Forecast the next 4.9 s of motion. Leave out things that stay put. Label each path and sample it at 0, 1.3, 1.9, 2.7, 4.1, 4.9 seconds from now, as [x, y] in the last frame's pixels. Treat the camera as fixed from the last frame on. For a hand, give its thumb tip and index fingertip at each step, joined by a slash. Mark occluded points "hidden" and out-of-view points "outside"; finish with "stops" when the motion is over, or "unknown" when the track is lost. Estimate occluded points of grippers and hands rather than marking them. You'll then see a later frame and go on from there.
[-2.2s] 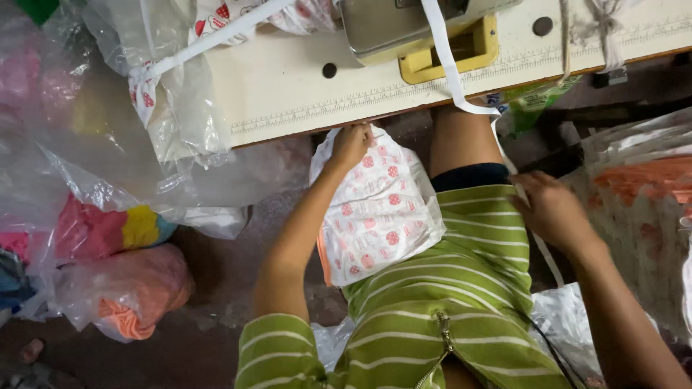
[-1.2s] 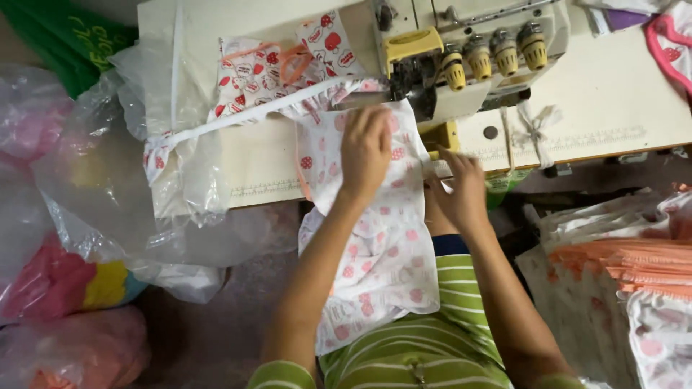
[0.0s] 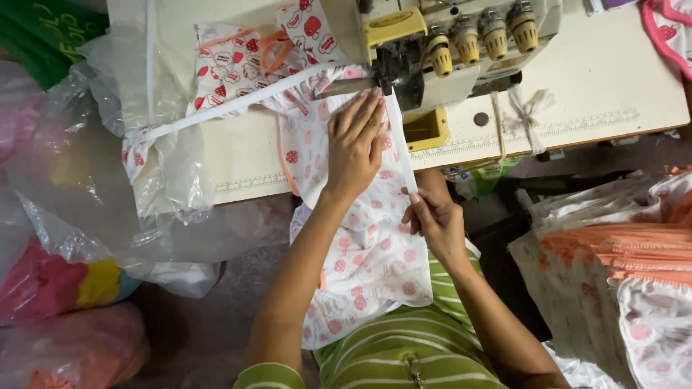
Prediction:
white fabric piece with pink print and orange trim: [362, 200] [360, 186] [371, 171] [352, 129] [351, 127] [333, 83]
long white elastic strip: [401, 146] [410, 176] [413, 152] [415, 142] [409, 148] [422, 177]
left hand: [383, 126]/[387, 100] [310, 246]/[312, 238] [272, 167]/[274, 177] [319, 205]/[300, 200] [264, 177]/[262, 183] [282, 87]/[288, 75]
right hand: [413, 195]/[404, 189] [427, 282]/[436, 304] [417, 205]/[414, 192] [408, 142]/[401, 138] [412, 196]/[409, 183] [453, 272]/[449, 275]

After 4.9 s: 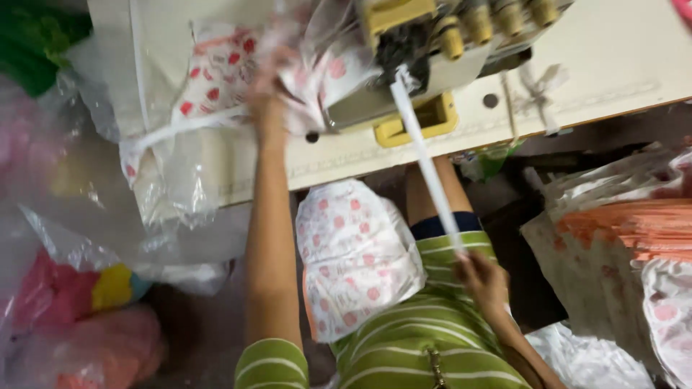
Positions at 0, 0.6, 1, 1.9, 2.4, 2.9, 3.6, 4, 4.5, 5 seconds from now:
white fabric piece with pink print and orange trim: [324, 70] [226, 71] stops
white fabric piece with pink print and orange trim: [357, 259] [359, 260] [359, 253] [344, 199] [355, 187] [348, 172] [328, 149] [308, 123] [320, 112] [343, 155]
long white elastic strip: [424, 162] [412, 185] [431, 145] [417, 88] [405, 155] [405, 157] [405, 133] [398, 116] [399, 144] [407, 152]
left hand: [272, 77]/[278, 63] [355, 199]/[353, 195] [359, 192]/[359, 191] [381, 122]/[383, 106] [378, 121]/[379, 99] [307, 221]/[301, 233] [236, 178]/[235, 187] [190, 107]/[193, 113] [326, 216]/[299, 188] [294, 246]/[295, 250]
right hand: [461, 256]/[456, 260] [482, 227]/[484, 223] [448, 236]/[447, 217] [426, 102]/[423, 108] [419, 227]/[410, 230] [417, 244]/[420, 246] [418, 195]/[416, 175] [399, 135]/[404, 119] [404, 203]/[416, 187] [422, 234]/[416, 235]

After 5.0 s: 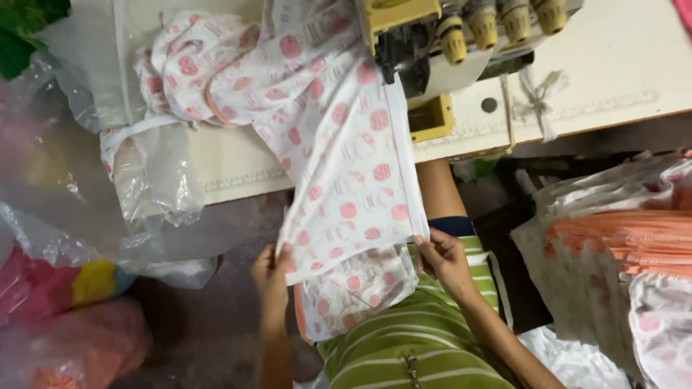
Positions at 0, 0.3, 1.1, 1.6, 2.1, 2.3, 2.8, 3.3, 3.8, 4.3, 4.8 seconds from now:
white fabric piece with pink print and orange trim: [341, 157] [332, 148] [296, 48] [250, 91] stops
white fabric piece with pink print and orange trim: [355, 294] [355, 294] [355, 294] [355, 294] [351, 254] [350, 255] [303, 234] [342, 226] [347, 205] [344, 171] [338, 175]
long white elastic strip: [407, 157] [407, 151] [409, 155] [403, 171] [408, 158] [408, 158] [408, 158] [409, 108] [401, 163] [404, 155] [412, 157]
left hand: [287, 248]/[288, 251] [263, 221]/[260, 227] [266, 90]/[242, 71] [313, 183]/[316, 183] [338, 193]/[343, 188] [341, 185]/[345, 183] [293, 127]/[267, 98] [377, 128]/[380, 111] [369, 122]/[368, 97] [310, 222]/[305, 224] [247, 223]/[247, 230]
right hand: [418, 239]/[411, 240] [418, 213]/[409, 207] [426, 228]/[420, 231] [473, 229]/[474, 250] [491, 243]/[486, 229] [401, 236]/[404, 226] [366, 297]/[388, 296] [427, 108]/[423, 119] [419, 234]/[408, 231] [413, 232]/[412, 239] [424, 230]/[419, 216]

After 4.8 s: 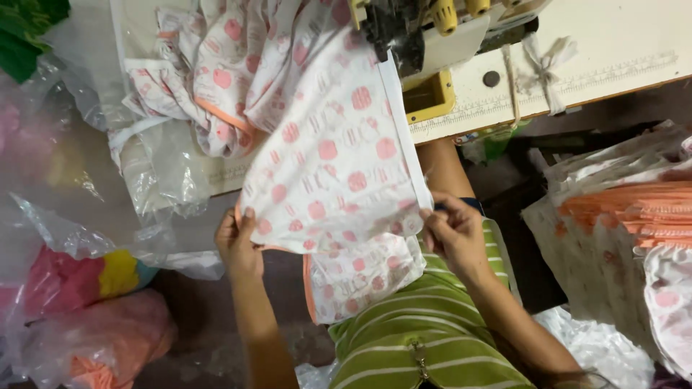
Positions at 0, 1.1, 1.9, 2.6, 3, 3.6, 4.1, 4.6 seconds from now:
white fabric piece with pink print and orange trim: [330, 157] [316, 113] [312, 120] [271, 46] [238, 88] [211, 68] stops
white fabric piece with pink print and orange trim: [362, 279] [362, 279] [362, 279] [362, 279] [362, 279] [356, 235] [352, 241] [298, 190]
long white elastic strip: [405, 135] [400, 108] [397, 114] [396, 114] [415, 140] [387, 129] stops
left hand: [249, 212]/[250, 219] [323, 179]/[299, 163] [241, 176]/[241, 185] [236, 66]/[212, 68] [239, 132]/[193, 118] [344, 176]/[345, 166] [354, 174]/[356, 171] [274, 56]/[278, 45]
right hand: [424, 211]/[418, 196] [419, 155]/[422, 156] [415, 175]/[418, 156] [419, 176]/[420, 166] [489, 234]/[489, 245] [511, 235]/[510, 224] [388, 216]/[384, 196] [384, 278]/[408, 280]

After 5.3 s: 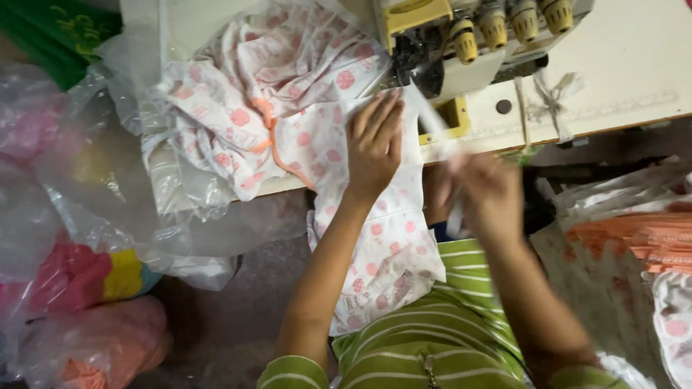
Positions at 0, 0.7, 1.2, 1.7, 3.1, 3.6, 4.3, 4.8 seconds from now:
white fabric piece with pink print and orange trim: [368, 200] [362, 166] [363, 175] [365, 136] [348, 144] [317, 88] [283, 88] [289, 47]
white fabric piece with pink print and orange trim: hidden hidden [385, 265] [385, 265] [385, 265] [385, 265] [385, 265] [374, 232]
long white elastic strip: [435, 130] [415, 147] [426, 158] [420, 120] [422, 143] [413, 106] [451, 163] [465, 172]
left hand: [401, 119]/[405, 103] [345, 209]/[325, 205] [280, 233]/[277, 237] [238, 142]/[237, 139] [280, 217]/[280, 221] [229, 128]/[228, 135] [279, 131]/[279, 116] [363, 185]/[367, 187]
right hand: [448, 167]/[445, 176] [422, 216]/[417, 214] [440, 247]/[433, 238] [419, 151]/[415, 141] [435, 206]/[434, 195] [415, 125]/[411, 124] [504, 258]/[508, 274] [531, 239]/[536, 229]

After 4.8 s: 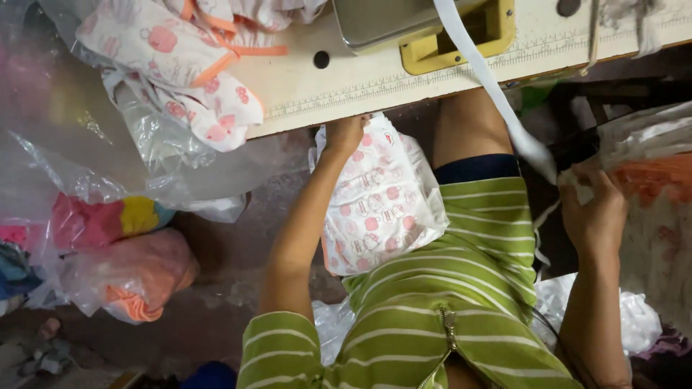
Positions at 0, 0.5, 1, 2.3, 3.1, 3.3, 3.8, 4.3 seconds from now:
white fabric piece with pink print and orange trim: [381, 197] [277, 248] [364, 154] [370, 103] [332, 58] [310, 32] [334, 49] [359, 100]
long white elastic strip: [497, 103] [458, 62] [453, 39] [436, 90] [439, 31] [437, 22] [432, 70] [442, 98]
left hand: [370, 118]/[374, 121] [195, 95]/[198, 107] outside [321, 174]/[317, 179] [210, 76]/[209, 78] [163, 26]/[159, 24] [324, 148]/[302, 121] [297, 195]/[299, 201]
right hand: [566, 182]/[574, 169] [388, 237]/[396, 221] [458, 116]/[482, 78] [450, 188]/[447, 190] [444, 91]/[447, 64] [441, 57]/[448, 30] [438, 137]/[442, 138] [456, 199]/[448, 193]

